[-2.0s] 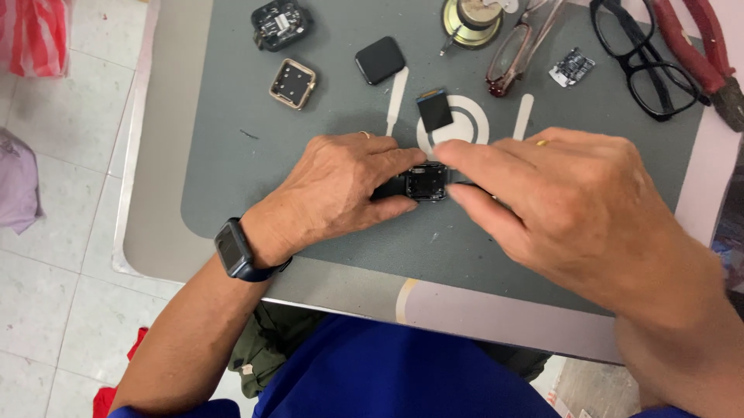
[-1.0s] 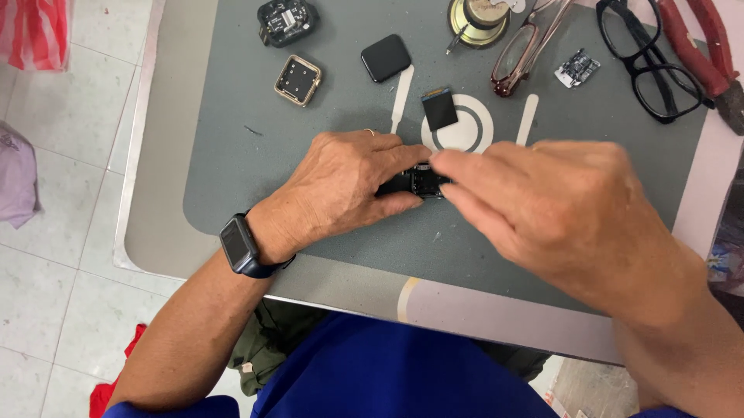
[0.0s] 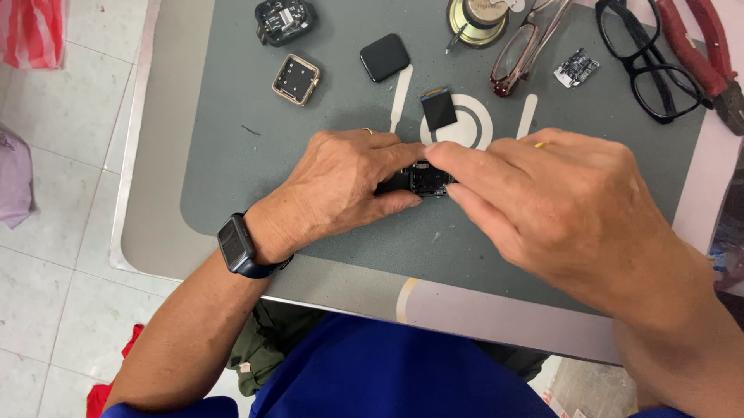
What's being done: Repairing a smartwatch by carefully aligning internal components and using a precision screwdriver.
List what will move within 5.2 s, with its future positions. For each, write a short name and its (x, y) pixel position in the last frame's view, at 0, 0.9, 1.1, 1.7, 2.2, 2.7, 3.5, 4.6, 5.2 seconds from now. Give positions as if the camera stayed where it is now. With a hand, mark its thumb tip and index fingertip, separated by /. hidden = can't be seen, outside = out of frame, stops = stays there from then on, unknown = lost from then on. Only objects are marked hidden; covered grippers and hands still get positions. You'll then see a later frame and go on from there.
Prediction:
black precision screwdriver: hidden hidden (459, 186) (460, 189) (460, 191) (511, 182) (618, 165) hidden outside
open black smartwatch body: (428, 179) (428, 181) (430, 178) (428, 179) (429, 178) (431, 176) (436, 184) (438, 172) (446, 181)
left hand: (414, 195)/(432, 150) (414, 194)/(427, 155) (414, 195)/(430, 150) (413, 194)/(427, 152) (413, 193)/(426, 153) (413, 193)/(426, 153) (415, 196)/(433, 155) (429, 200)/(423, 142) (436, 203)/(431, 156)
right hand: (458, 168)/(438, 155) (475, 175)/(431, 165) (460, 177)/(436, 155) (467, 169)/(443, 168) (464, 180)/(449, 169) (465, 180)/(450, 175) (588, 168)/(600, 111) unknown

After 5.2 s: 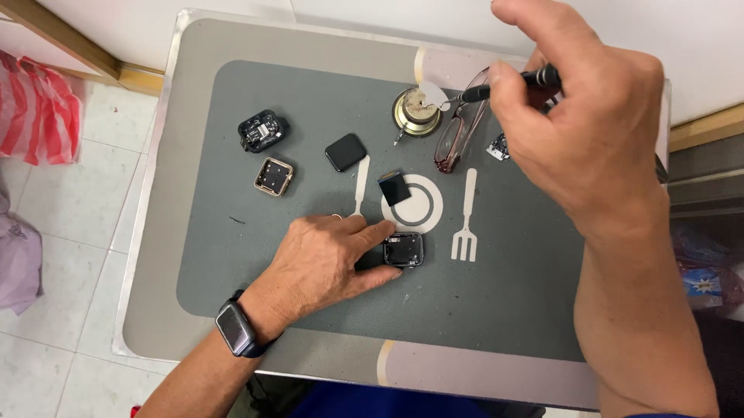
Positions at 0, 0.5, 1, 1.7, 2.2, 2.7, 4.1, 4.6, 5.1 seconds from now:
black precision screwdriver: (511, 85) (495, 83) (496, 82) (468, 230) (456, 244) (459, 244) (474, 237) (450, 246) (465, 251)
left hand: (397, 269)/(388, 229) (400, 273)/(388, 228) (402, 277)/(389, 224) (392, 263)/(390, 224) (395, 264)/(395, 225) (393, 265)/(396, 225) (400, 257)/(389, 235) (395, 247)/(382, 237) (393, 246)/(379, 237)
right hand: (508, 62)/(501, 12) (500, 61)/(488, 18) (505, 63)/(490, 17) (465, 209)/(443, 194) (448, 219)/(424, 209) (458, 215)/(430, 206) (467, 214)/(450, 191) (445, 223)/(432, 204) (466, 224)/(463, 204)

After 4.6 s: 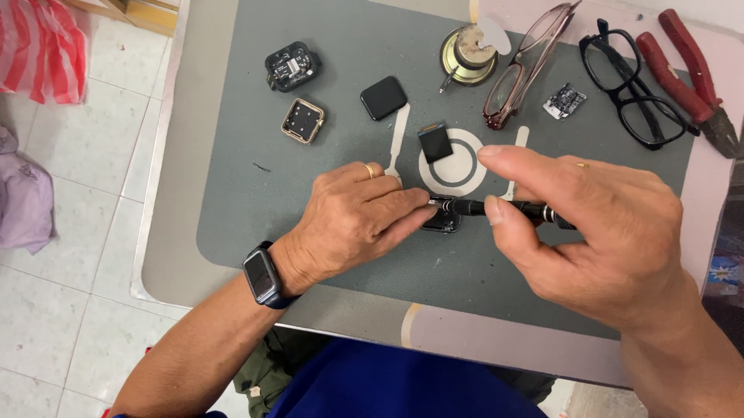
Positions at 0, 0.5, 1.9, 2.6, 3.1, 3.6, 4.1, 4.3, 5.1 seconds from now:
black precision screwdriver: (509, 210) (528, 217) (501, 209) (548, 182) (517, 185) (518, 195) (477, 206) (470, 211) (463, 210)
left hand: (436, 209)/(422, 197) (433, 207)/(420, 196) (370, 161)/(367, 209) (399, 178)/(416, 177) (390, 163)/(409, 170) (388, 164)/(384, 187) (349, 144)/(346, 191) (351, 147)/(344, 195) (355, 151)/(350, 196)
right hand: (503, 184)/(495, 160) (530, 186)/(534, 162) (519, 202)/(555, 149) (578, 171)/(642, 103) (539, 189)/(581, 133) (536, 197)/(586, 135) (516, 214)/(540, 158) (509, 219)/(529, 164) (494, 215)/(511, 170)

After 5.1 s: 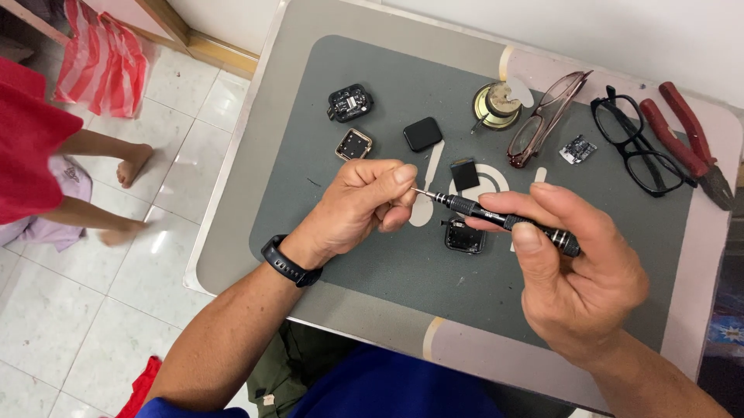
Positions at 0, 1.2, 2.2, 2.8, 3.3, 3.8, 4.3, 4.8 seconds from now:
black precision screwdriver: (500, 218) (501, 214) (511, 237) (510, 236) (508, 237) (506, 236) (504, 238) (496, 237)
left hand: (409, 169)/(398, 207) (413, 173)/(418, 206) (447, 254)/(455, 203) (451, 249)/(458, 208) stops
right hand: (525, 223)/(540, 189) (502, 212)/(524, 192) (497, 234)/(490, 212) (497, 229)/(488, 210) (495, 229)/(486, 210) (492, 230)/(483, 209) (483, 231)/(484, 212) (473, 229)/(473, 218)

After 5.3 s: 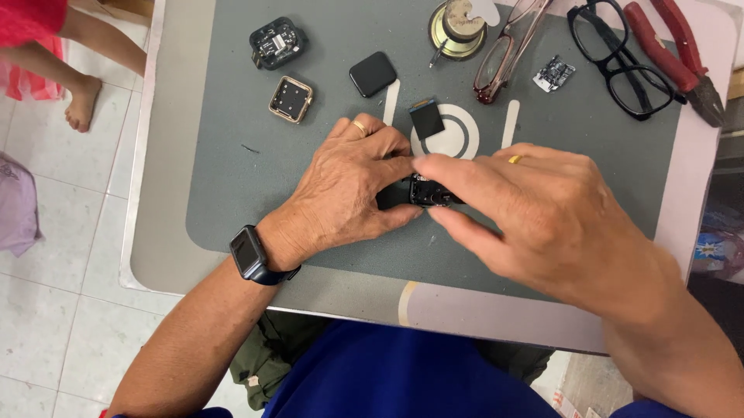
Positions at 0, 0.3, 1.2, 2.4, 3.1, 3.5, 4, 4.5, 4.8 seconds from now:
left hand: (420, 210)/(416, 170) (420, 209)/(415, 170) (420, 209)/(416, 169) (419, 212)/(413, 172) (425, 213)/(418, 173) (422, 211)/(416, 173) (423, 215)/(423, 176) (420, 219)/(440, 173) (415, 216)/(439, 175)
right hand: (442, 191)/(425, 171) (444, 193)/(423, 168) (434, 183)/(428, 166) (450, 193)/(425, 166) (445, 200)/(417, 185) (444, 193)/(421, 172) (455, 197)/(431, 178) (453, 198)/(419, 184) (430, 202)/(402, 170)

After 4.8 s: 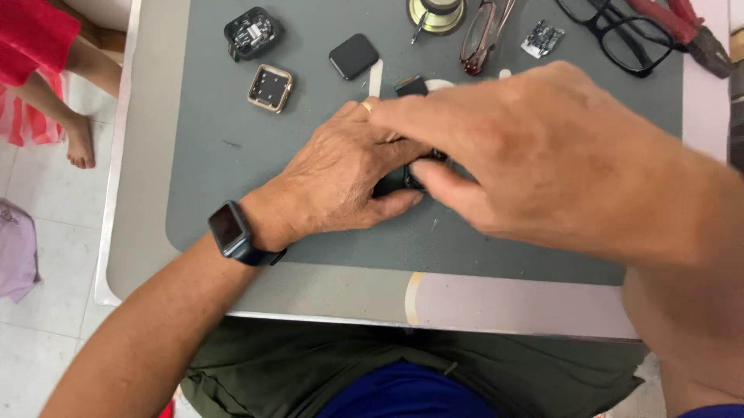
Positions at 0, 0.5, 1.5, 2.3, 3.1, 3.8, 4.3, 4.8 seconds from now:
left hand: (414, 194)/(434, 144) (430, 193)/(428, 144) (429, 190)/(414, 152) (415, 188)/(397, 161) (411, 185)/(397, 165) (417, 188)/(403, 163) (414, 187)/(405, 163) (414, 190)/(426, 151)
right hand: (424, 160)/(388, 125) (440, 153)/(404, 125) (438, 154)/(474, 169) (438, 153)/(433, 153) (437, 149)/(386, 127) (425, 146)/(415, 134) (422, 160)/(419, 141) (432, 164)/(394, 132)

